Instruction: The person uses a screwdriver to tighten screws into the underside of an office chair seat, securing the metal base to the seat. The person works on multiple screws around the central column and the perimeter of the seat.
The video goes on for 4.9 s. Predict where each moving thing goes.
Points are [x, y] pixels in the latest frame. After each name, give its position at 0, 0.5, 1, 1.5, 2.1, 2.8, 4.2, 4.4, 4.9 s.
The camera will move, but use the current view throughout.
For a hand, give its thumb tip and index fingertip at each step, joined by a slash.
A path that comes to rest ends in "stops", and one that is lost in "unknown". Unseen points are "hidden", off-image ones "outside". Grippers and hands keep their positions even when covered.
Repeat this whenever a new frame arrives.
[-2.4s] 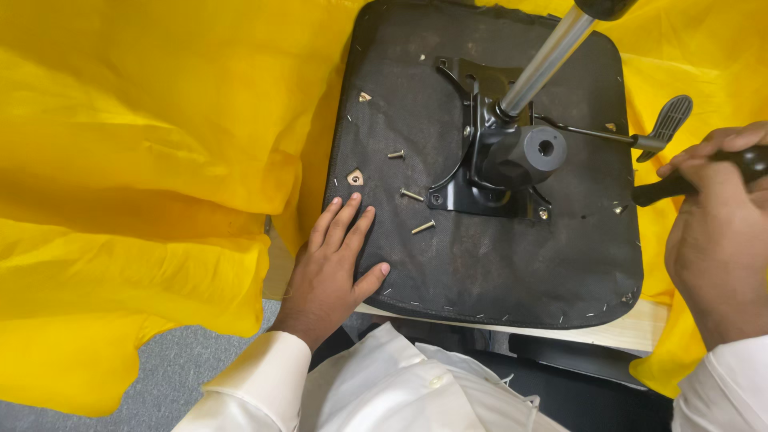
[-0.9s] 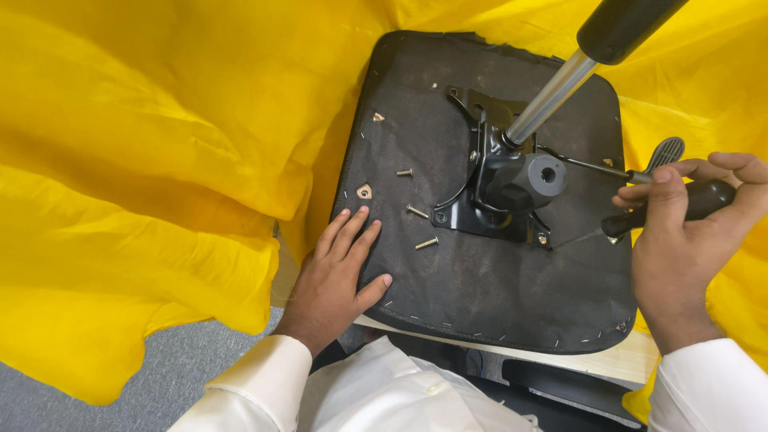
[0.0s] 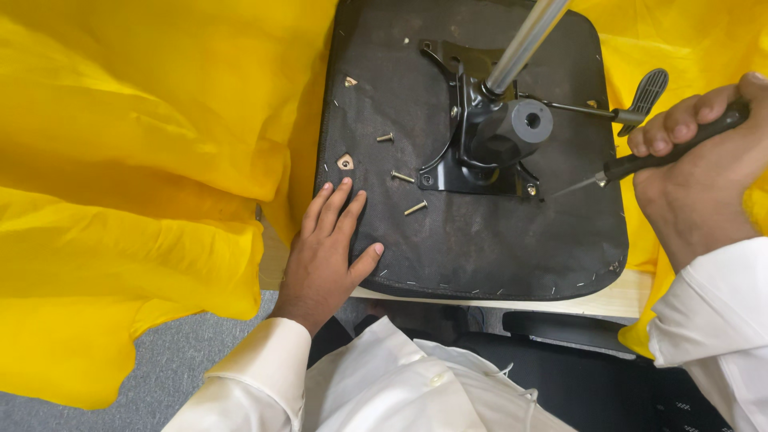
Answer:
black-handled screwdriver: [636, 162] [614, 157] [595, 156] [607, 164] [594, 166] [592, 172] [598, 153] [596, 155] [608, 146]
left hand: [378, 246]/[359, 192] [380, 249]/[363, 195] [377, 249]/[360, 195] [373, 243]/[359, 191] [551, 205]/[559, 167] [531, 190]/[543, 180] [536, 189]/[538, 186] [544, 187]/[538, 183] [537, 187]/[548, 176]
right hand: [756, 93]/[710, 132] [723, 81]/[682, 129] [673, 86]/[638, 134] [656, 113]/[629, 144] [598, 152]/[592, 170] [618, 182]/[598, 172] [619, 93]/[608, 119] [610, 97]/[591, 130] [668, 59]/[632, 114]

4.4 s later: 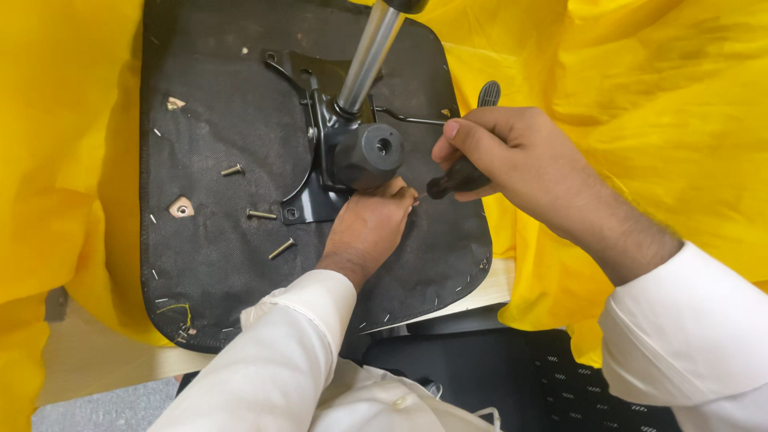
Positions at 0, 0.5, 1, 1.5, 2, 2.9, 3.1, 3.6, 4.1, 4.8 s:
black-handled screwdriver: [449, 182] [457, 174] [472, 181] [531, 84] [508, 172] [519, 77] [513, 70] [525, 69] [551, 175] [535, 161]
left hand: [413, 205]/[408, 202] [407, 206]/[416, 194] [377, 260]/[391, 232] [352, 268]/[365, 251] [341, 285]/[353, 274] [312, 277]/[323, 269] [317, 282]/[323, 273] stops
right hand: [452, 129]/[442, 156] [493, 95]/[472, 143] [479, 146]/[503, 128] [559, 63]/[605, 24] [545, 141]/[580, 108] [544, 72]/[563, 48] [532, 56]/[556, 27] [547, 60]/[554, 49] [582, 172]/[585, 159] [557, 145]/[576, 123]

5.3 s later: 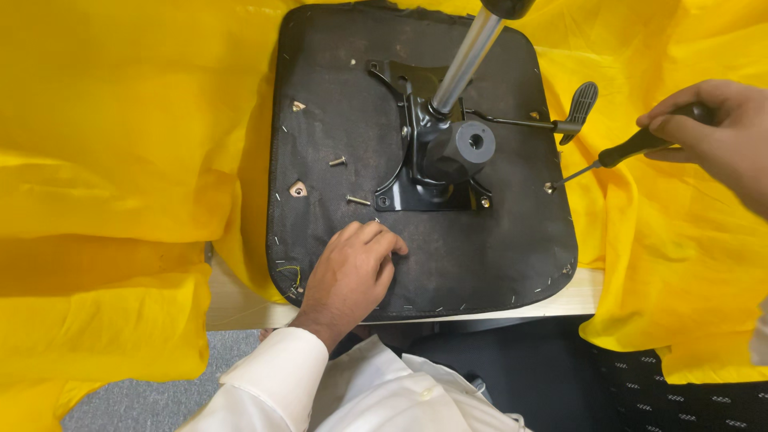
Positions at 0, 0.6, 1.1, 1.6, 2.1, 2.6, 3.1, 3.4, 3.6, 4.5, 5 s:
left hand: [389, 259]/[398, 252] [392, 253]/[399, 249] [406, 240]/[411, 236] [420, 226]/[426, 224] [419, 227]/[424, 224] [425, 231]/[430, 230] [429, 237]/[437, 235] [427, 263]/[439, 257] [431, 264]/[438, 261] [424, 255]/[432, 251] [425, 253]/[434, 254]
right hand: [652, 122]/[651, 115] [647, 150]/[624, 146] [653, 147]/[627, 135] [608, 162]/[598, 164] [628, 154]/[615, 145] [661, 114]/[672, 87] [680, 127]/[693, 89] [704, 113]/[708, 84] [705, 109]/[707, 87] [676, 119]/[684, 84] [682, 128]/[692, 97]

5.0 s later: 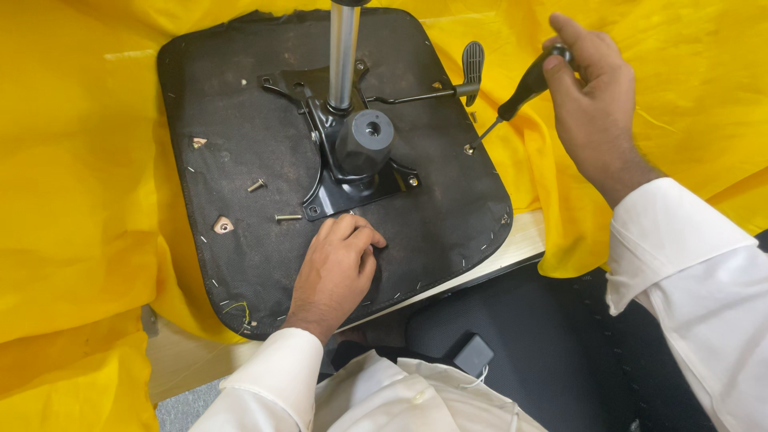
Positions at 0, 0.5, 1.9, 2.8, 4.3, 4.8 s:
right hand: [548, 60]/[548, 28] [548, 60]/[552, 27] [553, 59]/[557, 27] [551, 40]/[545, 31] [545, 62]/[536, 37] [543, 53]/[541, 42]

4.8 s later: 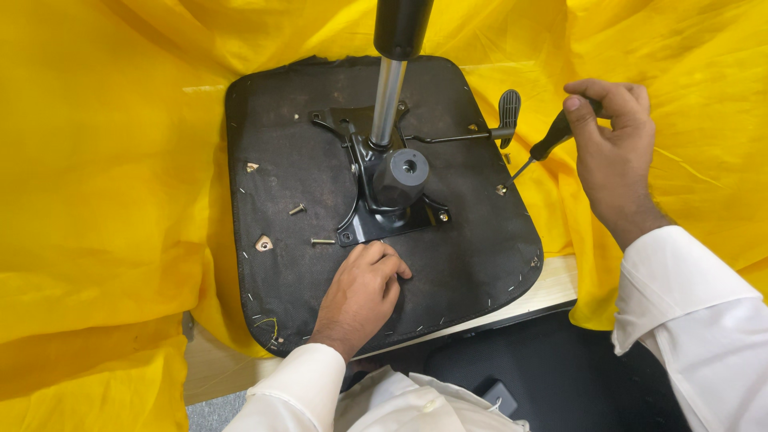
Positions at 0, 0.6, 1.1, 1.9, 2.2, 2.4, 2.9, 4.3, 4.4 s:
right hand: [572, 98]/[571, 87] [573, 101]/[570, 81] [581, 106]/[582, 77] [577, 105]/[575, 81] [579, 102]/[579, 79] [584, 102]/[581, 83] [583, 105]/[578, 82] [588, 110]/[588, 87] [589, 108]/[589, 84]

